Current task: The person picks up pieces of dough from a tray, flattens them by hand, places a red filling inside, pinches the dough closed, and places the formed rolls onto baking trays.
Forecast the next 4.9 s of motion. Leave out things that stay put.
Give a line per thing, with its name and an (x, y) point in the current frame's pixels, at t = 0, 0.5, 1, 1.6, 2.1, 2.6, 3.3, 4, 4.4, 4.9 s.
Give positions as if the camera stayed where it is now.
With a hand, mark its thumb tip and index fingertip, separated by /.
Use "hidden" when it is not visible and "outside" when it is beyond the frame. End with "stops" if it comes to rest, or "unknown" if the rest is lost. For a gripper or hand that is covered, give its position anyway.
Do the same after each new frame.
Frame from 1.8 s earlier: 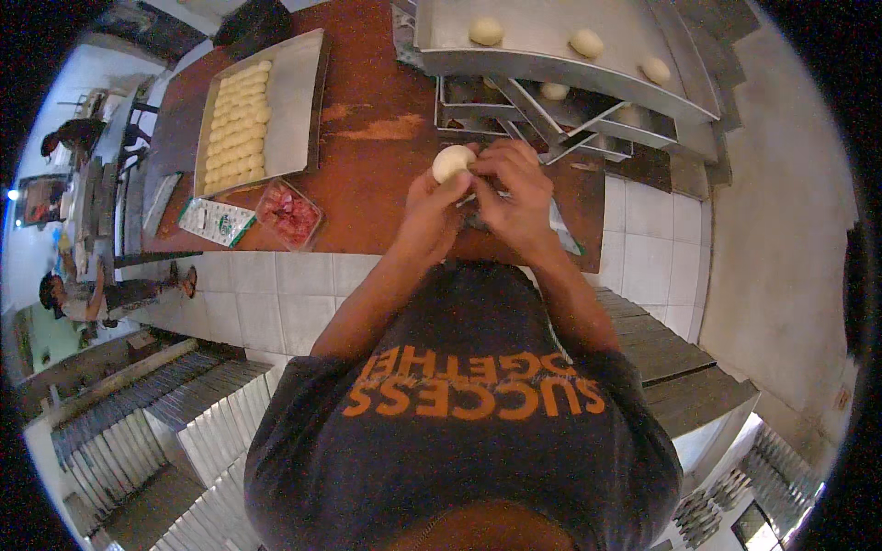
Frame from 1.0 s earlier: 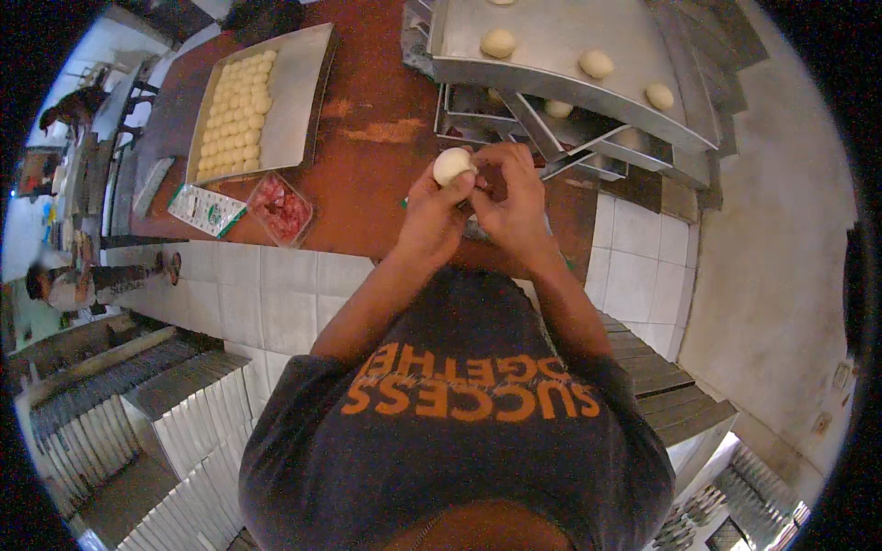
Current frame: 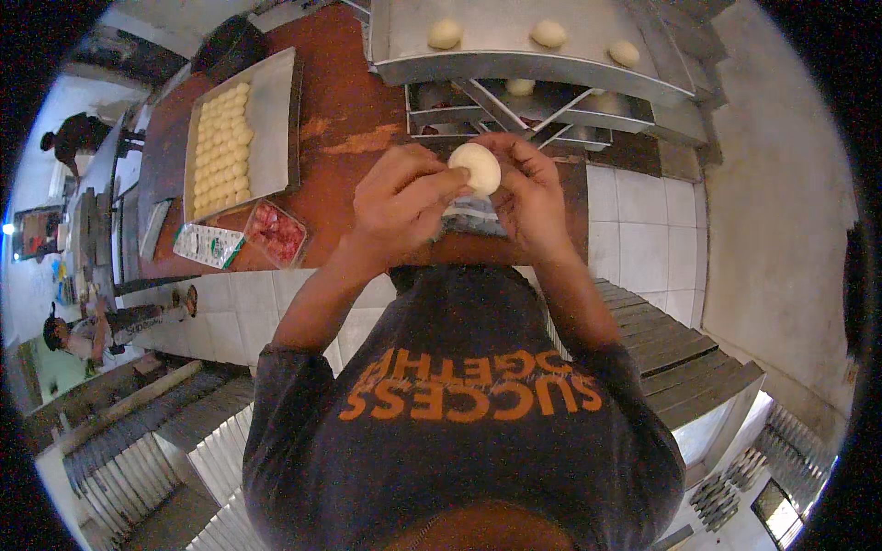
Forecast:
pale dough ball: (474, 168) (449, 162) outside outside stops
pale dough ball: hidden hidden hidden hidden (247, 185) (359, 224) (392, 200) (376, 183) (333, 157) (323, 170)
white and green filling pouch: (475, 218) (475, 218) (475, 218) (475, 218) (456, 215) (471, 221) (463, 217) (425, 217) stops
left hand: (463, 193)/(462, 172) (440, 153)/(414, 124) (301, 217)/(313, 206) (227, 223)/(232, 214) (252, 193)/(248, 193) (359, 229)/(353, 214) (389, 198)/(393, 200) (364, 186)/(374, 175) (326, 178)/(335, 151) (333, 162)/(330, 152)
right hand: (496, 151)/(480, 138) (472, 147)/(442, 142) outside outside (442, 218)/(439, 203) (472, 230)/(458, 199) (466, 224)/(442, 202) (420, 192)/(422, 175) (353, 166)/(348, 152) (329, 174)/(321, 159)

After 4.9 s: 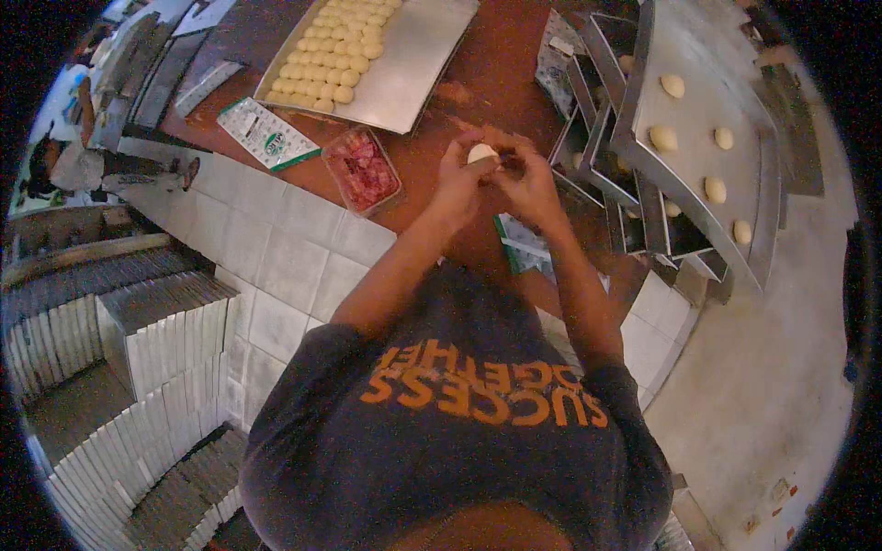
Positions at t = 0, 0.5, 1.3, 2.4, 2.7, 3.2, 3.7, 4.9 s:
pale dough ball: (481, 154) (473, 140) (496, 148) (503, 146) (480, 144) (481, 151) (415, 141) (542, 168)
left hand: (493, 152)/(490, 139) (487, 135)/(483, 129) (515, 151)/(513, 137) (510, 153)/(515, 141) (490, 145)/(493, 138) (485, 158)/(491, 146) (427, 145)/(431, 133) (550, 189)/(537, 156)
right hand: (491, 166)/(492, 146) (495, 155)/(499, 143) (508, 164)/(518, 147) (523, 170)/(529, 145) (496, 172)/(502, 151) (502, 173)/(501, 157) (441, 160)/(432, 143) (585, 223)/(597, 209)

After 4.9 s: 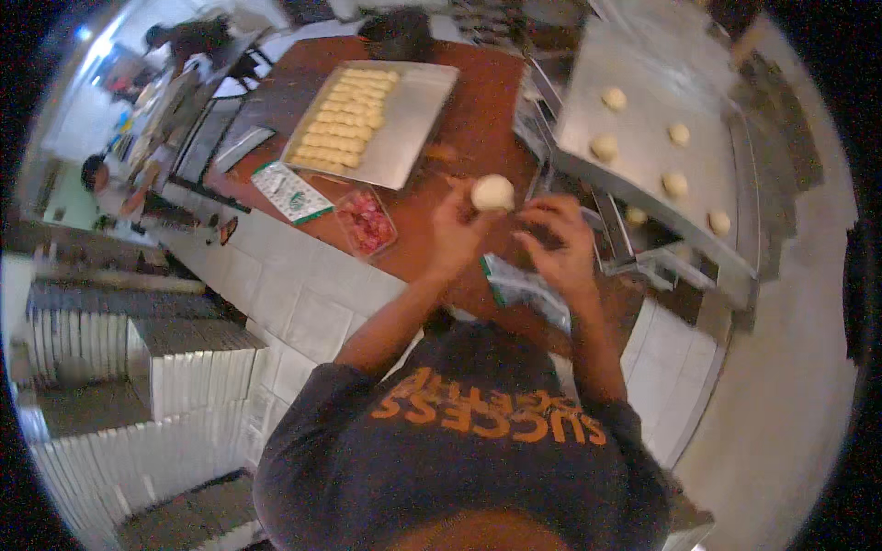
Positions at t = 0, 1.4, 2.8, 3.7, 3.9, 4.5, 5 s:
pale dough ball: (492, 194) (747, 179) (710, 155) stops
pale dough ball: hidden hidden (323, 155) (468, 250) (482, 249) (472, 234) (463, 185)
left hand: (499, 210)/(486, 184) (460, 245)/(451, 220) (334, 156)/(337, 152) (468, 247)/(467, 250) (483, 247)/(488, 251) (452, 225)/(469, 223) (434, 183)/(465, 175)
right hand: (527, 230)/(535, 215) (735, 184)/(749, 160) (536, 286)/(541, 279) (531, 300)/(522, 274) (535, 302)/(526, 275) (487, 238)/(489, 230) (471, 197)/(473, 182)

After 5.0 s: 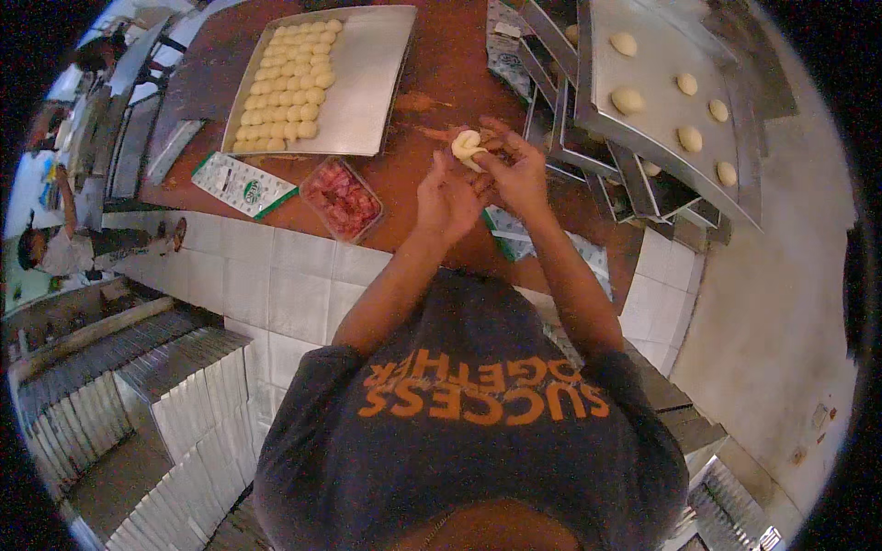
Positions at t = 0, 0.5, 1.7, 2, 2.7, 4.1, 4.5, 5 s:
pale dough ball: (469, 147) (494, 160) (471, 146) (472, 167) (438, 150) (509, 194) (604, 243) (631, 252)
left hand: (437, 151)/(473, 137) (501, 164)/(492, 149) (489, 147)/(483, 135) (500, 162)/(487, 141) (445, 147)/(461, 145) (521, 208)/(521, 185) (601, 253)/(620, 243) (631, 246)/(628, 199)
right hand: (477, 159)/(475, 141) (504, 176)/(506, 147) (498, 177)/(502, 157) (497, 178)/(501, 157) (460, 173)/(457, 155) (558, 217)/(561, 203) (627, 242)/(615, 230) (659, 260)/(644, 239)

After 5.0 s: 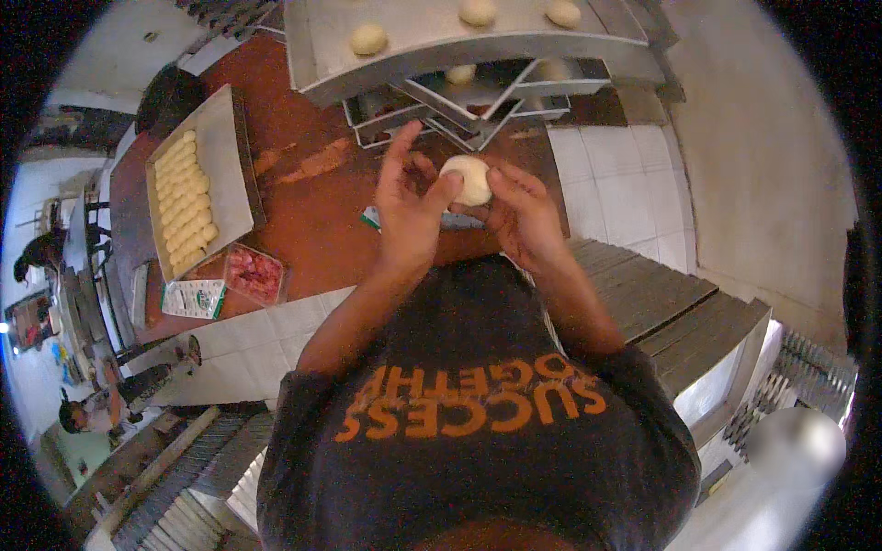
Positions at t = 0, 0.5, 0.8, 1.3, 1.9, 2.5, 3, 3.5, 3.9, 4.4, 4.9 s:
pale dough ball: (467, 180) outside outside outside stops
pale dough ball: hidden hidden hidden (209, 252) (360, 239) (365, 210) (334, 207) (261, 186) (275, 186) (289, 181) (296, 201)
white and green filling pouch: (455, 220) (455, 220) (455, 220) (455, 220) (441, 216) (435, 213) (442, 216) stops
left hand: (454, 177)/(419, 132) (265, 263)/(254, 251) (237, 303)/(236, 298) (218, 237)/(212, 245) (365, 249)/(362, 242) (363, 212)/(368, 209) (327, 215)/(332, 201) (244, 212)/(260, 183) (276, 179)/(281, 170) (287, 186)/(296, 174) (304, 195)/(310, 183)
right hand: (495, 170)/(467, 159) outside outside (321, 171)/(308, 160) (431, 229)/(410, 198) (441, 220)/(418, 204) (376, 206)/(367, 184) (269, 191)/(266, 173) (282, 191)/(277, 175) (302, 190)/(291, 175) (315, 203)/(300, 186)

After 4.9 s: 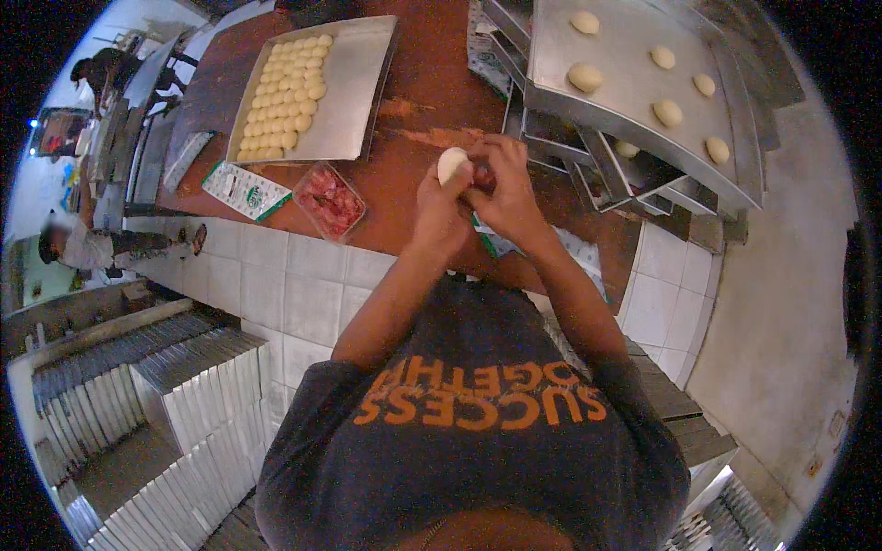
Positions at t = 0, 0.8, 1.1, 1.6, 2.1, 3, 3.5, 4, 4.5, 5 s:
pale dough ball: (453, 165) (550, 184) (539, 180) (526, 201) (615, 264) (561, 223) outside hidden hidden hidden
pale dough ball: hidden hidden hidden hidden hidden hidden hidden hidden (293, 142) (438, 226)
left hand: (465, 165)/(470, 157) (548, 185)/(557, 181) (537, 183)/(545, 181) (537, 221)/(539, 191) (594, 276)/(622, 272) (470, 210)/(465, 174) (353, 221)/(346, 207) (264, 190)/(257, 186) (302, 140)/(298, 135) (434, 242)/(437, 234)
right hand: (471, 178)/(471, 156) (559, 204)/(567, 196) (549, 202)/(558, 189) (567, 234)/(574, 221) (628, 254)/(617, 242) (579, 213)/(557, 209) outside outside (483, 240)/(489, 229) (519, 239)/(512, 216)

